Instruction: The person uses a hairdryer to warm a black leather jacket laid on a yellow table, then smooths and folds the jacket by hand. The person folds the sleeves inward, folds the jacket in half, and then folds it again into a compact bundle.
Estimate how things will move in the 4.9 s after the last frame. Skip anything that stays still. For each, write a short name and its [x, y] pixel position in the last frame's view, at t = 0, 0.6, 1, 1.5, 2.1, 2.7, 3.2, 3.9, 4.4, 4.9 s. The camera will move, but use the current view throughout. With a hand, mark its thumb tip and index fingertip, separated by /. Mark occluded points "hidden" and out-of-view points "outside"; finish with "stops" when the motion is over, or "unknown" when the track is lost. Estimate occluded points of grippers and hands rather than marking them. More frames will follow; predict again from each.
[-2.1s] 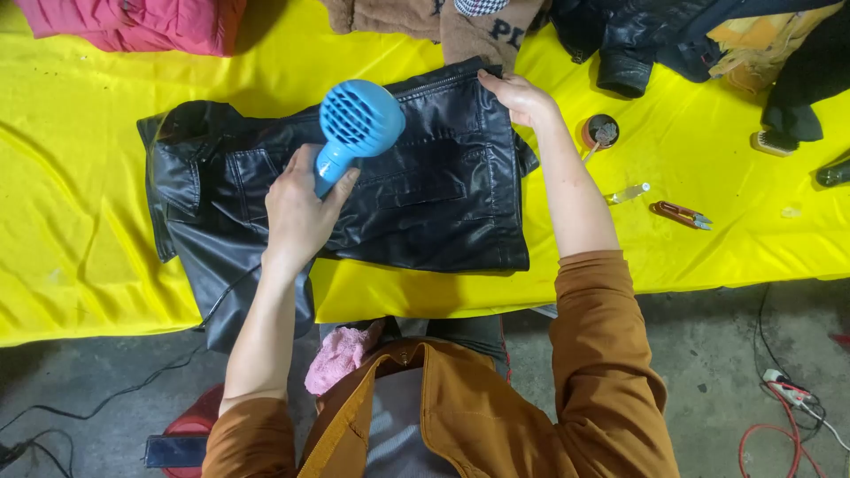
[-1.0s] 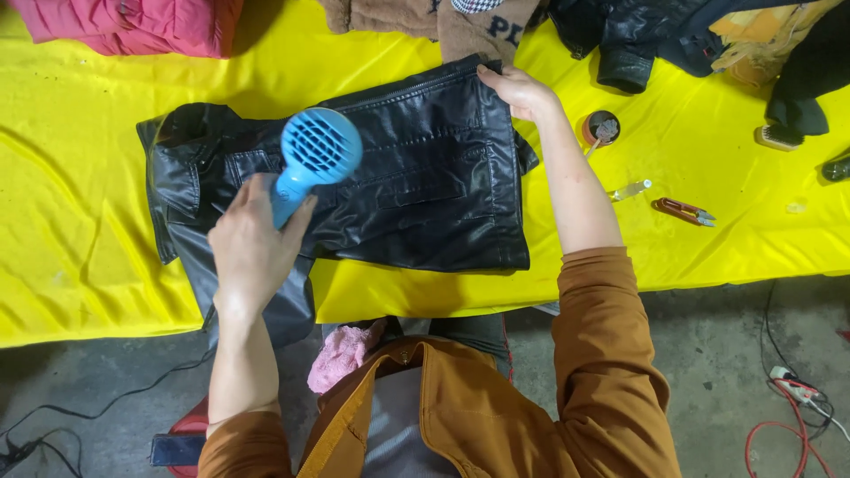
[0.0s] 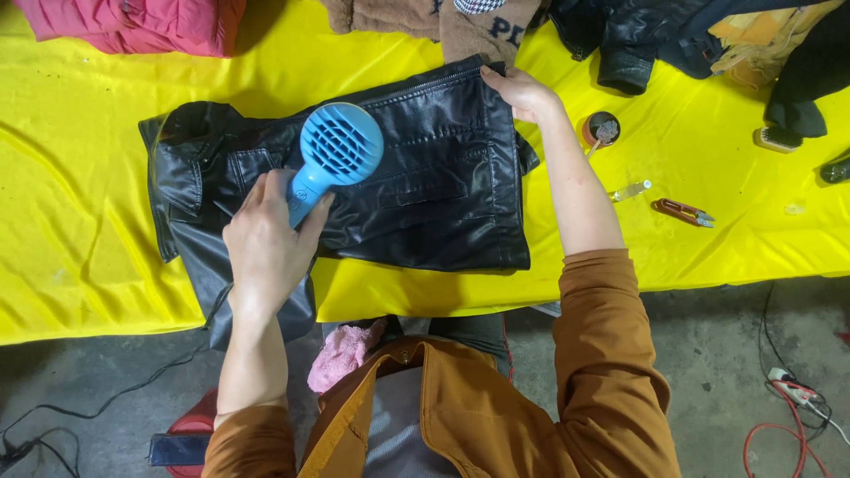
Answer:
blue hairdryer: [335, 151] [336, 154] [365, 147] [352, 151] [342, 157] [313, 144] [170, 154] [58, 162] [60, 170] [52, 164]
black leather jacket with stitched pockets: [345, 199] [346, 199] [361, 201] [355, 200] [355, 203] [344, 188] [340, 186] [344, 184] [341, 186] [334, 185]
left hand: [327, 196]/[294, 187] [327, 197]/[293, 183] [359, 190]/[330, 175] [343, 196]/[315, 181] [344, 205]/[329, 171] [306, 191]/[299, 175] unknown
right hand: [479, 67]/[502, 70] [476, 66]/[487, 69] [482, 67]/[497, 67] [482, 68]/[492, 74] [478, 70]/[485, 78] [479, 71]/[500, 75] [475, 78]/[495, 75] [415, 117]/[432, 74] [377, 160]/[390, 119] [415, 134]/[438, 100]

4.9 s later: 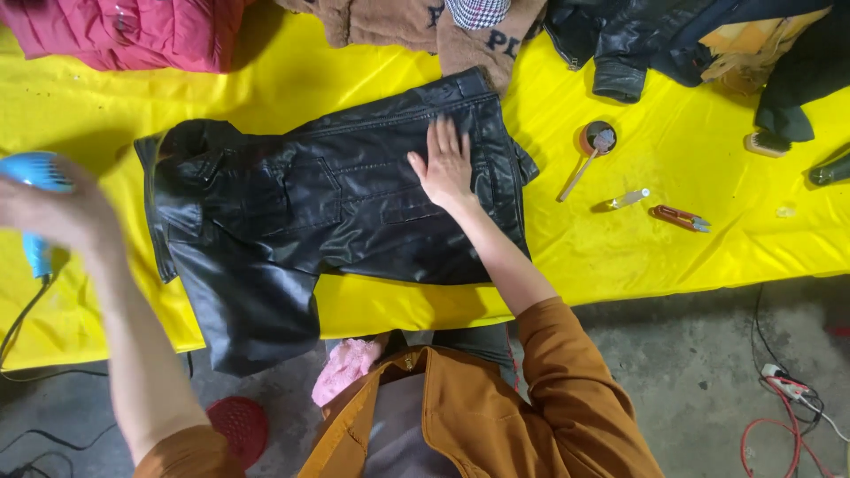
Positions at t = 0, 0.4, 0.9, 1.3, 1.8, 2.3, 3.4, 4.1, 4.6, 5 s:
left hand: [59, 157]/[17, 163] [417, 155]/[410, 119] [393, 150]/[367, 113] [368, 158]/[335, 121] [363, 182]/[329, 145] [366, 178]/[339, 145] [361, 182]/[334, 145] [348, 173]/[339, 144] stops
right hand: [410, 146]/[431, 112] [431, 143]/[448, 113] [427, 148]/[442, 120] [429, 150]/[443, 122] [344, 175]/[352, 138] [399, 152]/[418, 117] [357, 163]/[371, 127] [374, 169]/[386, 134] [421, 145]/[441, 113] [431, 145]/[459, 112]

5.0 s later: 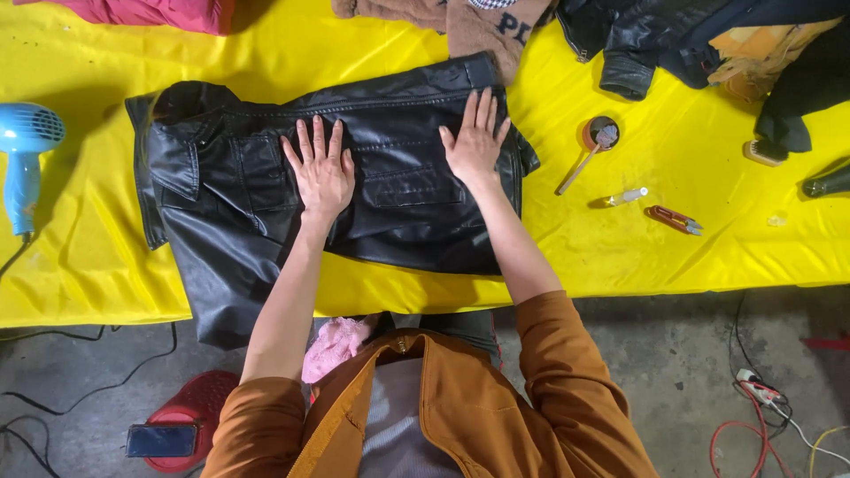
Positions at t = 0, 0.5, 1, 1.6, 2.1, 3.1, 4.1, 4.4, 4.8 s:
black leather jacket with stitched pockets: [323, 179] [326, 178] [328, 173] [326, 168] [338, 172] [340, 172] [328, 174] [323, 180] [343, 173]
left hand: [348, 152]/[339, 119] [350, 152]/[342, 121] [305, 113]/[291, 96] [306, 118]/[292, 103] [268, 105]/[266, 110] [261, 86]/[263, 91] [317, 121]/[296, 103] [325, 149]/[299, 125] [261, 105]/[269, 103]
right hand: [435, 126]/[466, 93] [379, 153]/[385, 118] [509, 137]/[521, 137] [497, 138]/[506, 136] [529, 123]/[522, 112] [544, 124]/[550, 108] [509, 140]/[515, 142] [503, 157]/[506, 143] [544, 145]/[547, 132]

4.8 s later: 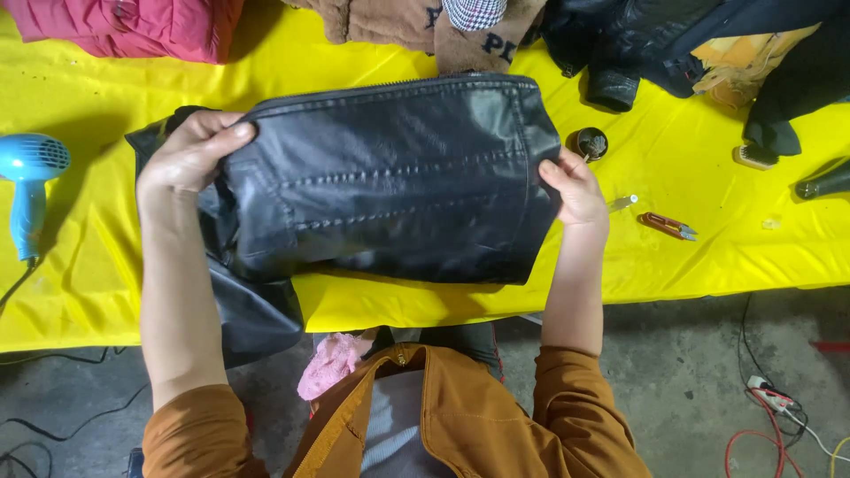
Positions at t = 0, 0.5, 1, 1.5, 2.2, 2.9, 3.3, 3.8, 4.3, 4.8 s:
black leather jacket with stitched pockets: [339, 197] [333, 200] [335, 198] [337, 196] [328, 210] [338, 205] [336, 205] [335, 207] [331, 212] [331, 205]
left hand: [260, 136]/[268, 133] [253, 129]/[264, 135] [245, 133]/[244, 134] [259, 125]/[252, 136] [297, 153]/[286, 155] [279, 139]/[274, 139] [249, 143]/[250, 132] [249, 143]/[248, 123] [248, 144]/[250, 132] [287, 128]/[279, 140]
right hand: [530, 165]/[533, 152] [550, 165]/[543, 152] [543, 161]/[538, 149] [525, 165]/[532, 153] [510, 180]/[503, 176] [526, 175]/[516, 177] [538, 177]/[541, 174] [531, 176]/[530, 172] [526, 180]/[523, 171] [519, 176]/[524, 173]

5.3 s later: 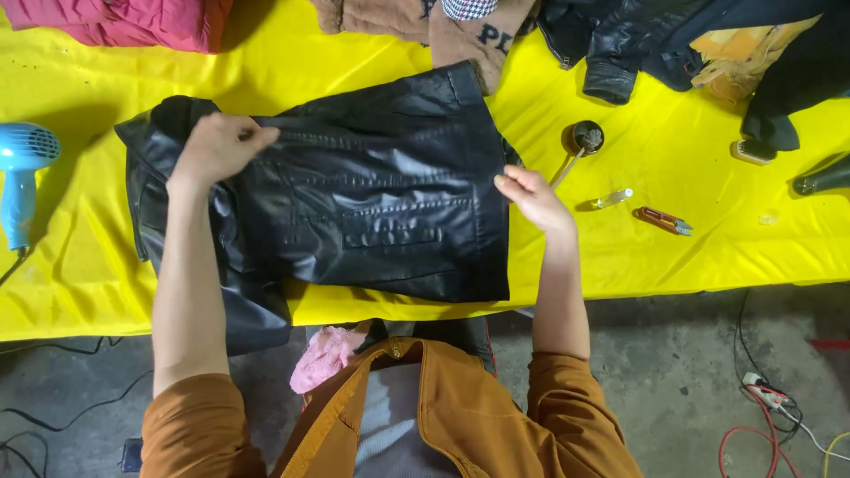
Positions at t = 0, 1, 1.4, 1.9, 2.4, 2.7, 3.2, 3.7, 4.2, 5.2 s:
black leather jacket with stitched pockets: [316, 199] [314, 205] [322, 180] [322, 195] stops
left hand: [275, 128]/[262, 144] [284, 146]/[277, 156] [282, 84]/[265, 71] [368, 160]/[358, 124] [378, 161]/[360, 125] [378, 163]/[361, 125] [345, 152]/[329, 114] [364, 156]/[353, 121] [369, 165]/[361, 132] [338, 147]/[333, 120]
right hand: [497, 178]/[507, 191] [499, 182]/[495, 176] [512, 134]/[517, 126] [364, 159]/[371, 123] [390, 144]/[411, 108] [423, 137]/[448, 112] [353, 169]/[359, 129] [378, 156]/[387, 122] [438, 138]/[462, 109] [344, 170]/[346, 131]

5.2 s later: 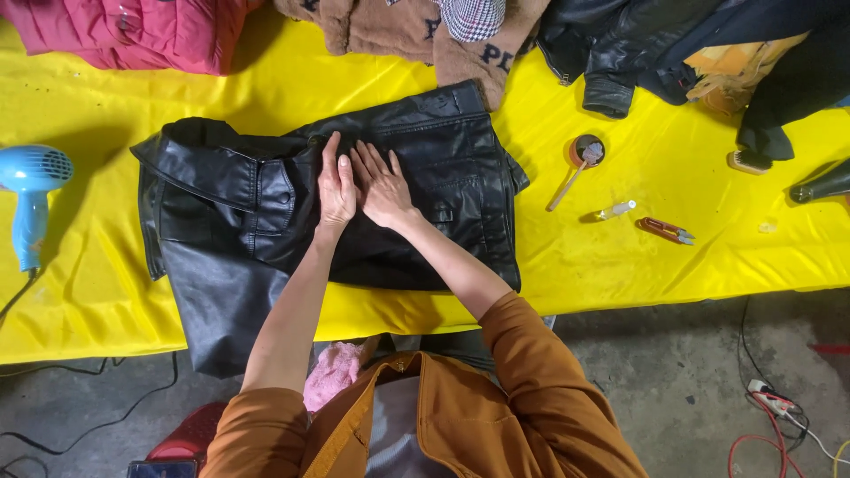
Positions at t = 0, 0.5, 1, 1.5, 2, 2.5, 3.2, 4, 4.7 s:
left hand: [344, 159]/[338, 132] [373, 172]/[365, 145] [366, 169]/[359, 138] [353, 161]/[347, 133] [357, 162]/[350, 136] [366, 166]/[363, 148] [353, 162]/[346, 137] [210, 183]/[159, 171] [129, 162]/[129, 159]
right hand: [348, 181]/[351, 143] [431, 153]/[451, 125] [409, 156]/[427, 121] [360, 178]/[364, 138] [391, 164]/[406, 129] [435, 165]/[460, 139] [382, 180]/[395, 146] [470, 162]/[490, 138] [493, 154]/[509, 143]

